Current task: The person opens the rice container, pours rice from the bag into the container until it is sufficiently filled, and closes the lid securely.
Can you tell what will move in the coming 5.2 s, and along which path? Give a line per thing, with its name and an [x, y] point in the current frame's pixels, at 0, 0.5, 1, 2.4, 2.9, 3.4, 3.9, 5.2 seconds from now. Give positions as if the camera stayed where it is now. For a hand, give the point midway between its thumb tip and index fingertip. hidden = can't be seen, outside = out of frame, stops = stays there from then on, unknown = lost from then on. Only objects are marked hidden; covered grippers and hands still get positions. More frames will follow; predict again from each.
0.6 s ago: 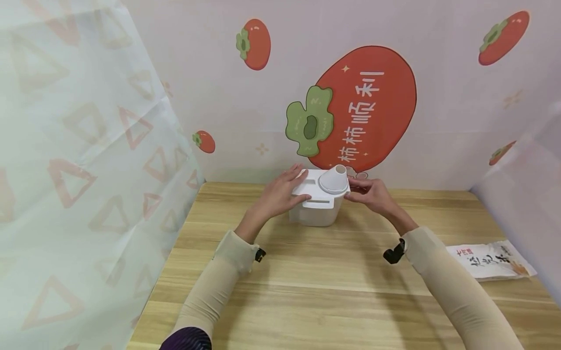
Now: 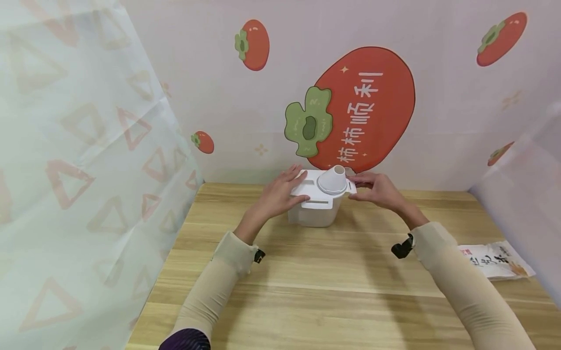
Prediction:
right hand: [349, 189] [353, 186] [351, 186] [335, 182] [333, 187] [332, 192] [333, 194] [327, 196]

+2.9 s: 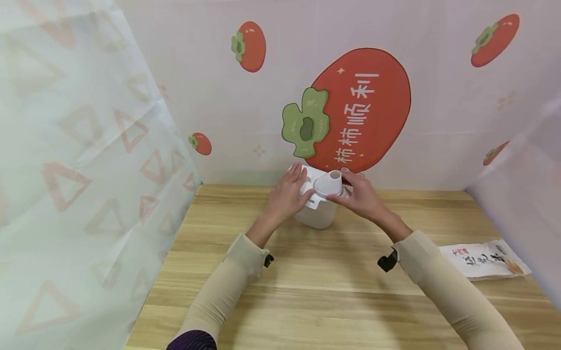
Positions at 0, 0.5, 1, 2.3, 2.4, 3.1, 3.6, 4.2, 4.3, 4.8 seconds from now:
clear plastic rice container: [316, 215] [316, 217] [314, 219] [312, 221] stops
left hand: [310, 181] [308, 178] [304, 176] [313, 190] stops
right hand: [330, 187] [329, 192] [331, 195] [325, 197] [324, 197] [321, 198] [323, 199] [331, 192] stops

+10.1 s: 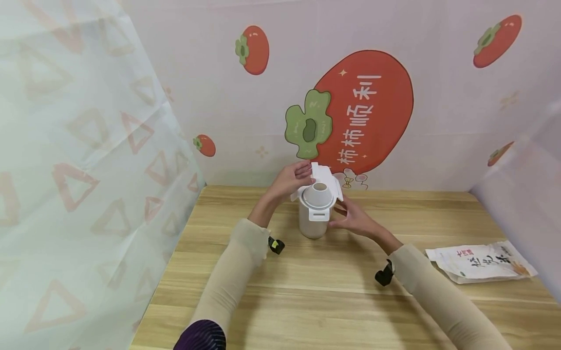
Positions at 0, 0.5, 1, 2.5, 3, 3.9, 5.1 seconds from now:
white container lid with spout: [318, 190] [319, 189] [319, 190] [316, 185] [302, 182] [266, 184] [241, 199]
clear plastic rice container: [313, 226] [312, 225] [312, 225] [313, 222] [316, 218] [316, 204] [316, 204]
left hand: [313, 171] [316, 171] [316, 171] [313, 165] [298, 160] [263, 163] [242, 180]

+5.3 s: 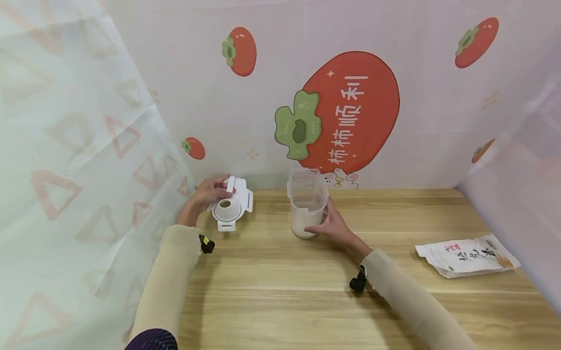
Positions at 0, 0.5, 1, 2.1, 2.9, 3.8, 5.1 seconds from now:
white container lid with spout: [231, 203] [225, 208] [223, 210] stops
left hand: [230, 185] [224, 191] [222, 193] [222, 197] [217, 190] [231, 177] [272, 184]
right hand: [312, 209] [311, 210] [311, 210] [312, 211] [312, 211] [315, 213] [351, 218]

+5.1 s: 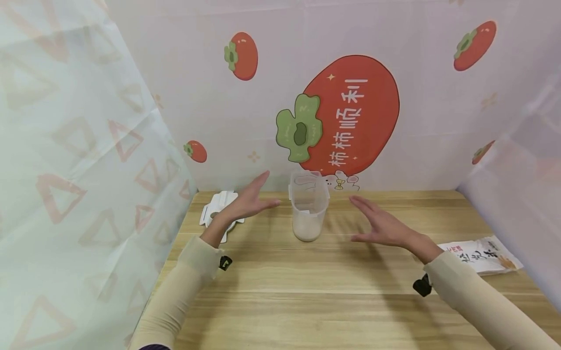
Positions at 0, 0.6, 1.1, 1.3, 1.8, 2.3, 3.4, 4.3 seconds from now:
left hand: [274, 186] [291, 192] [302, 196] [306, 196] unknown
right hand: [352, 220] [375, 220] [393, 224] [401, 224] [423, 229] [444, 248] [458, 258] [457, 261]

